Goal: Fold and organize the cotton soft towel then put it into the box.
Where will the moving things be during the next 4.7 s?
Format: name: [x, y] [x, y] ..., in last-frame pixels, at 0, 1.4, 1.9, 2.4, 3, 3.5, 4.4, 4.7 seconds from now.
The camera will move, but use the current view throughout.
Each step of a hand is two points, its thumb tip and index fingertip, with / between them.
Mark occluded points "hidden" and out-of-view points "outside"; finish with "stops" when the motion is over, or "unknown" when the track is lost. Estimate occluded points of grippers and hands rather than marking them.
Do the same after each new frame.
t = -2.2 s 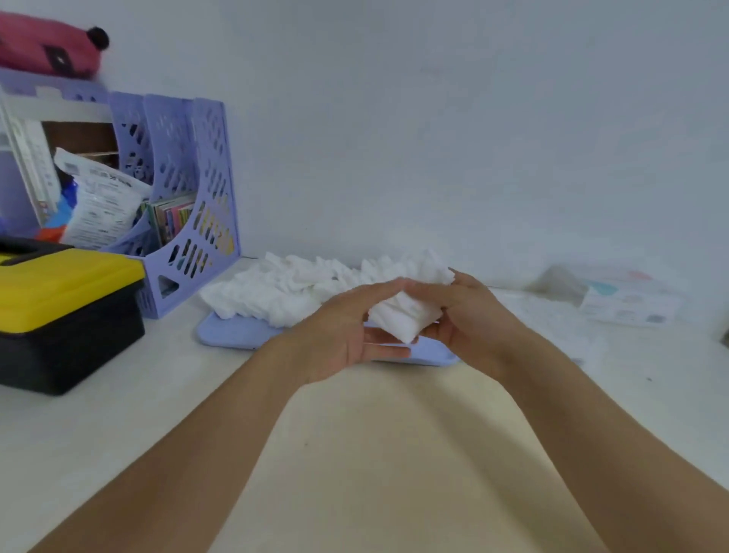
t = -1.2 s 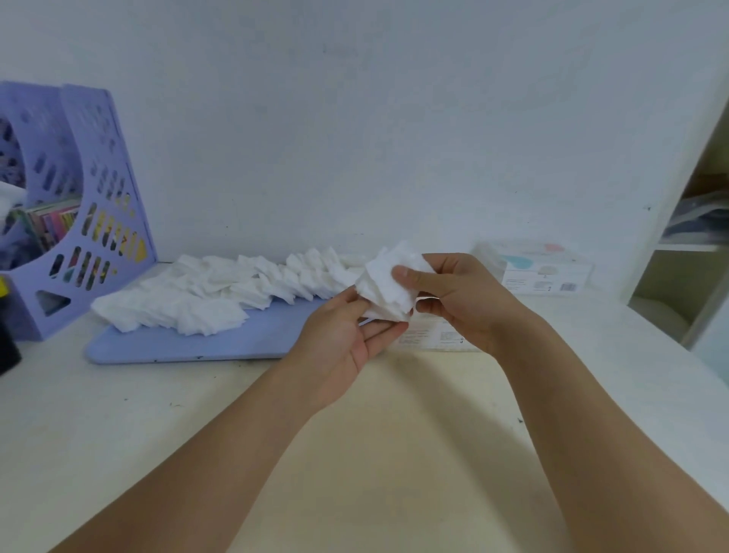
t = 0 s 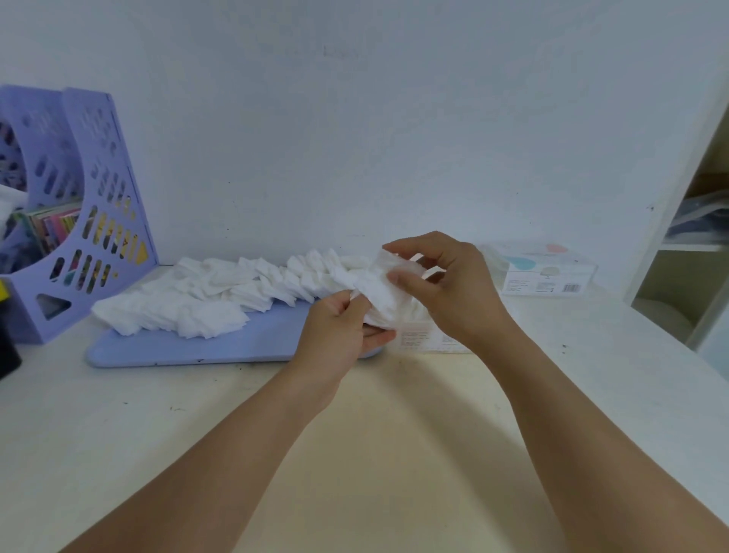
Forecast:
stack of white cotton pads: [382, 292] [387, 293] [381, 289] [380, 297] [375, 299] [378, 290] [370, 302] [377, 299]
left hand: [374, 292]/[393, 289] [377, 290]/[395, 292] [376, 294]/[383, 278] [377, 297]/[382, 288] [376, 298]/[379, 290] [366, 304]/[395, 285] [349, 261]/[395, 278] [365, 267]/[398, 278]
right hand: [392, 274]/[387, 255] [403, 264]/[401, 244] [389, 294]/[393, 265] [392, 292]/[401, 288] [381, 289]/[385, 292] [350, 345]/[355, 244] [354, 348]/[352, 254] [345, 344]/[348, 254]

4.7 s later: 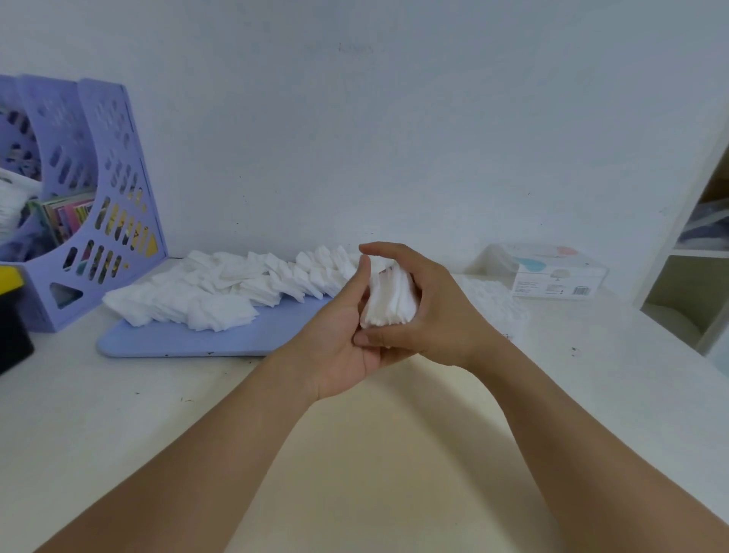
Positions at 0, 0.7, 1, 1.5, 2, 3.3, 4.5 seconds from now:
stack of white cotton pads: [390, 296] [386, 311] [455, 264] hidden hidden hidden hidden
bunch of white cotton pads: hidden hidden hidden hidden hidden [188, 302] [308, 296]
open clear plastic box: [490, 308] [490, 308] [490, 308] [448, 318] [455, 323] [475, 317] [475, 317]
left hand: [378, 263]/[410, 276] [392, 332]/[416, 307] [400, 316]/[393, 261] [412, 339]/[415, 312] [424, 353]/[424, 330] [151, 299]/[108, 273] [301, 306]/[308, 302]
right hand: [357, 340]/[362, 250] [390, 318]/[371, 278] [454, 255]/[475, 241] [428, 317]/[452, 307] [438, 322]/[469, 296] [198, 327]/[232, 290] [319, 328]/[335, 319]

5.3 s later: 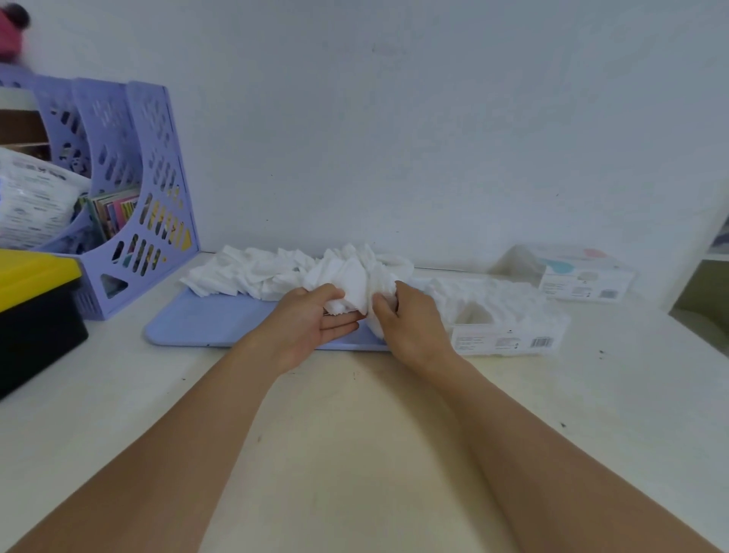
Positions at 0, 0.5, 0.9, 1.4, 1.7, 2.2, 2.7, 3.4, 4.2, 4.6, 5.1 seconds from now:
bunch of white cotton pads: [355, 285] [400, 266] [391, 280] [396, 258] [394, 273] [395, 288] [391, 291] [394, 297] [387, 290] [381, 297] [385, 296]
small wad of white cotton pads: hidden [319, 311] [279, 311] stops
left hand: [344, 297]/[352, 297] [307, 310]/[293, 318] [378, 257]/[385, 275] [360, 271]/[364, 261] [377, 287]/[377, 275] [379, 313]/[389, 293] [374, 305]/[387, 296] [374, 313]/[390, 295] [390, 309]/[388, 283] [390, 312]/[385, 290] [383, 304]/[389, 288]
right hand: [381, 296]/[395, 314] [409, 255]/[407, 262] [405, 263]/[393, 266] [419, 253]/[421, 250] [408, 274]/[405, 270] [408, 287]/[399, 289] [411, 280]/[407, 265] [406, 284]/[396, 266] [395, 275]/[393, 250] [392, 278]/[392, 266] [398, 279]/[394, 264]

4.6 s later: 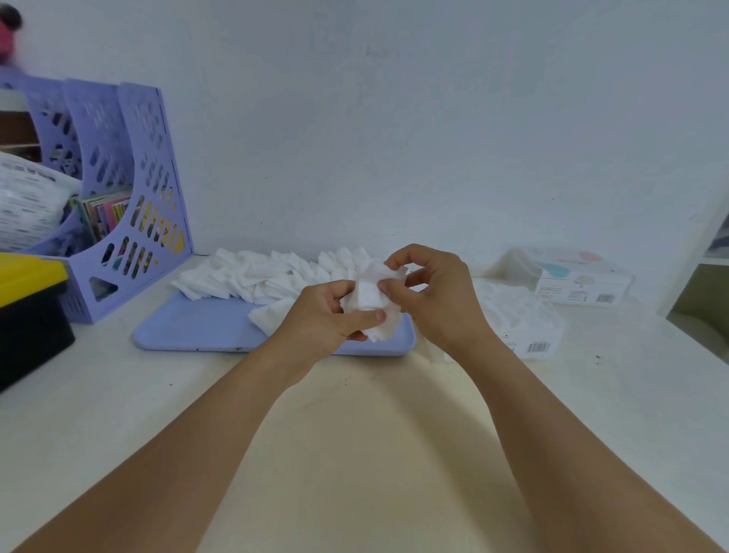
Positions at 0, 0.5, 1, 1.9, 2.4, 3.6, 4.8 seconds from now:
bunch of white cotton pads: [374, 301] [377, 300] [373, 292] [383, 301] [368, 295] [366, 309] [344, 300]
left hand: [382, 317]/[378, 294] [375, 308]/[382, 292] [366, 302]/[373, 287] [377, 310]/[383, 296] [361, 281]/[379, 280] [374, 284]/[388, 285] [358, 260]/[379, 273]
right hand: [385, 281]/[385, 269] [391, 283]/[386, 267] [400, 262]/[400, 253] [400, 278]/[389, 266] [383, 259]/[387, 229] [349, 340]/[346, 261] [404, 255]/[396, 216]

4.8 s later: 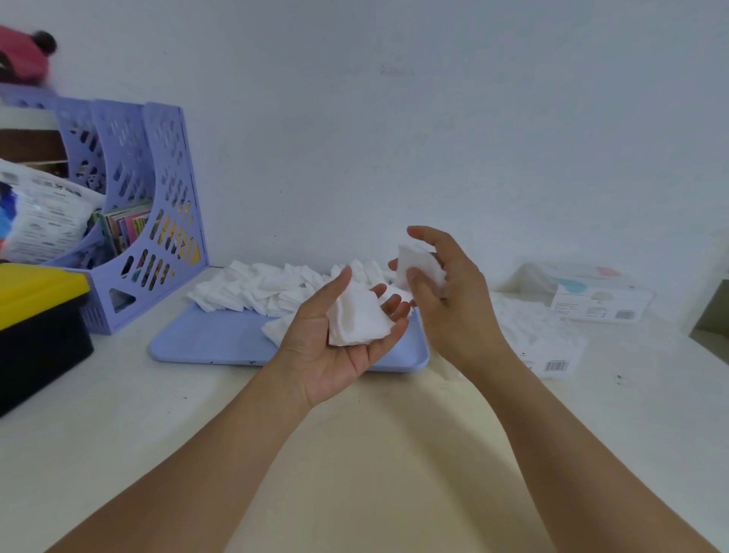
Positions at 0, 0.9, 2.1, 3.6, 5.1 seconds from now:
bunch of white cotton pads: [359, 316] [372, 312] [368, 323] [380, 315] [383, 329]
left hand: [373, 276]/[393, 288] [351, 269]/[382, 290] [359, 274]/[385, 291] [368, 281]/[390, 292] [373, 287]/[409, 310]
right hand: [419, 271]/[411, 232] [344, 332]/[375, 326] [375, 325]/[379, 325] [384, 324]/[412, 334] [366, 371]/[378, 329]

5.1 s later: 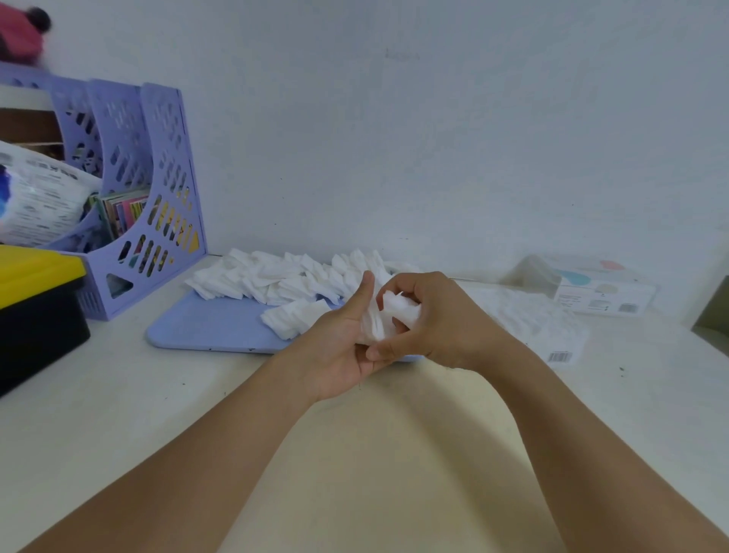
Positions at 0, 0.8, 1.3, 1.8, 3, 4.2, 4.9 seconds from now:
bunch of white cotton pads: [385, 317] [395, 300] [391, 308] [388, 311] [395, 297] [376, 299] [381, 308]
left hand: [375, 274]/[411, 298] [380, 275]/[380, 289] [380, 279]/[404, 289] [388, 280]/[417, 294] [379, 297]/[385, 288] [375, 271]/[398, 276] [376, 269]/[407, 279]
right hand: [367, 358]/[380, 317] [401, 294]/[417, 307] [378, 340]/[377, 291] [367, 351]/[366, 277] [408, 264]/[398, 264] [397, 273]/[391, 277] [380, 284]/[390, 278]

